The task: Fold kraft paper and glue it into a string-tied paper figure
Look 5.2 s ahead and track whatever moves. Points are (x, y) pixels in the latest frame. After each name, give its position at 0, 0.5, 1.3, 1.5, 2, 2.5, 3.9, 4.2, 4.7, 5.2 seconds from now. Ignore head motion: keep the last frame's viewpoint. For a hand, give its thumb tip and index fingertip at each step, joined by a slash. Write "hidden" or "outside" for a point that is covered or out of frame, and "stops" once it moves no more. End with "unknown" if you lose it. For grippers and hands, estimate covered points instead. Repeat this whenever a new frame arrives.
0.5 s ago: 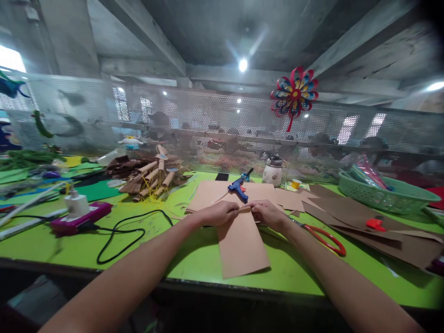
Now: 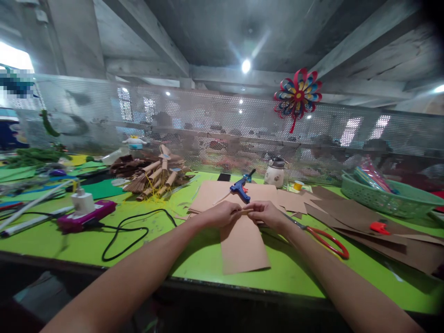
tan kraft paper strip with a folded end: (244, 241) (250, 244) (253, 242) (250, 241) (250, 245) (249, 244) (249, 242) (251, 241) (251, 239) (254, 238)
left hand: (243, 213)/(240, 218) (242, 220)/(244, 221) (249, 209)/(253, 214) (249, 208)/(245, 219) (247, 211)/(239, 220) (246, 212)/(239, 221) (247, 211)/(238, 219) (248, 213)/(237, 221) (244, 212)/(236, 218) (244, 211)/(245, 217)
right hand: (248, 216)/(243, 211) (251, 216)/(244, 213) (251, 209)/(247, 208) (254, 211)/(249, 205) (252, 205)/(255, 215) (250, 207)/(259, 218) (250, 206)/(255, 217) (249, 204)/(261, 216) (253, 203)/(261, 213) (255, 202)/(260, 213)

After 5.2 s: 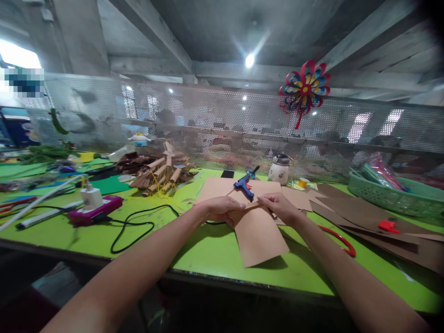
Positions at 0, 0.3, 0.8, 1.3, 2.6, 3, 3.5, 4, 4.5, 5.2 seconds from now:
tan kraft paper strip with a folded end: (258, 234) (260, 233) (261, 235) (260, 235) (258, 230) (257, 228) (253, 226) (251, 227) (255, 231) (254, 237)
right hand: (259, 198)/(264, 210) (261, 197)/(267, 208) (263, 197)/(270, 208) (262, 199)/(269, 210) (261, 198)/(268, 208) (261, 197)/(269, 208) (264, 199)/(262, 205) (261, 201)/(260, 206) (258, 205)/(257, 209) (254, 207)/(252, 213)

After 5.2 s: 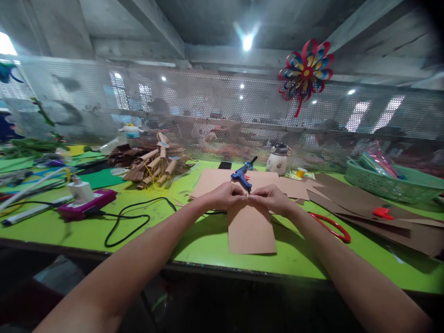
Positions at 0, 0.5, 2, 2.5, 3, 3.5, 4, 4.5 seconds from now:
tan kraft paper strip with a folded end: (250, 227) (255, 225) (256, 219) (256, 213) (255, 220) (251, 217) (253, 221) (258, 220)
left hand: (248, 200)/(244, 204) (241, 201)/(235, 206) (245, 199)/(237, 205) (241, 189)/(233, 199) (243, 191)/(246, 194) (247, 190)/(250, 194) (254, 195)/(253, 194) (253, 194)/(259, 192)
right hand: (251, 198)/(248, 203) (256, 197)/(261, 205) (257, 186)/(259, 193) (263, 179)/(263, 189) (255, 184)/(263, 195) (255, 184)/(253, 194) (256, 185)/(261, 195) (255, 194)/(256, 199)

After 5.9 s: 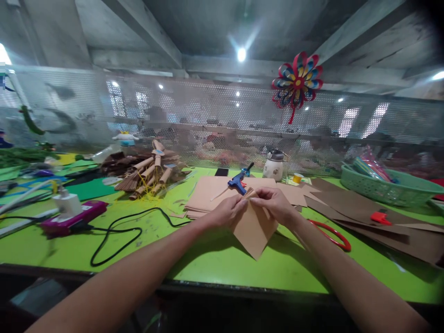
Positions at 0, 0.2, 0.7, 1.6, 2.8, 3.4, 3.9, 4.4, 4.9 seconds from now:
right hand: (253, 201)/(249, 199) (252, 198)/(250, 200) (252, 195)/(251, 198) (252, 198)/(249, 197) (247, 200)/(245, 200) (250, 197)/(247, 201) (251, 196)/(249, 186) (249, 197)/(248, 195) (251, 197)/(248, 201)

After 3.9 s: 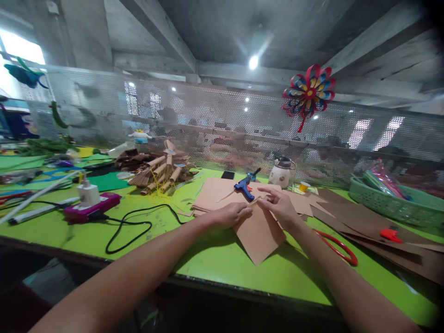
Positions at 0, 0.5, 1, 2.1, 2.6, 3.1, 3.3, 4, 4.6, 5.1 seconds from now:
tan kraft paper strip with a folded end: (259, 233) (259, 231) (258, 235) (260, 229) (261, 228) (263, 229) (264, 229) (260, 227) (256, 228) (259, 244)
left hand: (254, 211)/(249, 218) (252, 210)/(245, 220) (253, 210)/(247, 220) (252, 214)/(244, 223) (251, 211)/(246, 224) (251, 211)/(243, 221) (250, 210)/(239, 220) (248, 211)/(241, 217) (251, 205)/(240, 214) (253, 214)/(256, 225)
right hand: (259, 200)/(257, 190) (256, 201)/(254, 198) (258, 201)/(255, 205) (261, 199)/(261, 205) (263, 198)/(263, 202) (265, 198)/(265, 202) (265, 198)/(266, 203) (266, 199)/(266, 205) (262, 200)/(264, 206) (270, 217)/(254, 204)

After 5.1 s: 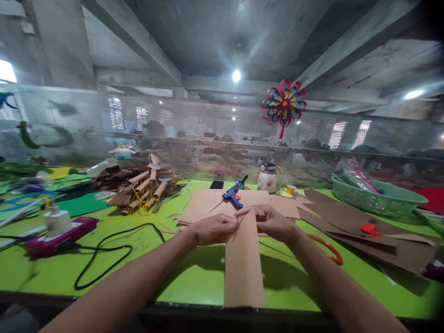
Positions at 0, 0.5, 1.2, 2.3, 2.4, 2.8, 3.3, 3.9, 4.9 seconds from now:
tan kraft paper strip with a folded end: (243, 257) (236, 245) (238, 244) (238, 245) (240, 247) (243, 245) (240, 243) stops
right hand: (252, 228)/(237, 215) (244, 217)/(243, 224) (243, 222)/(253, 228) (241, 216)/(239, 213) (241, 216)/(237, 206) (242, 220)/(238, 203) (240, 222)/(237, 201) stops

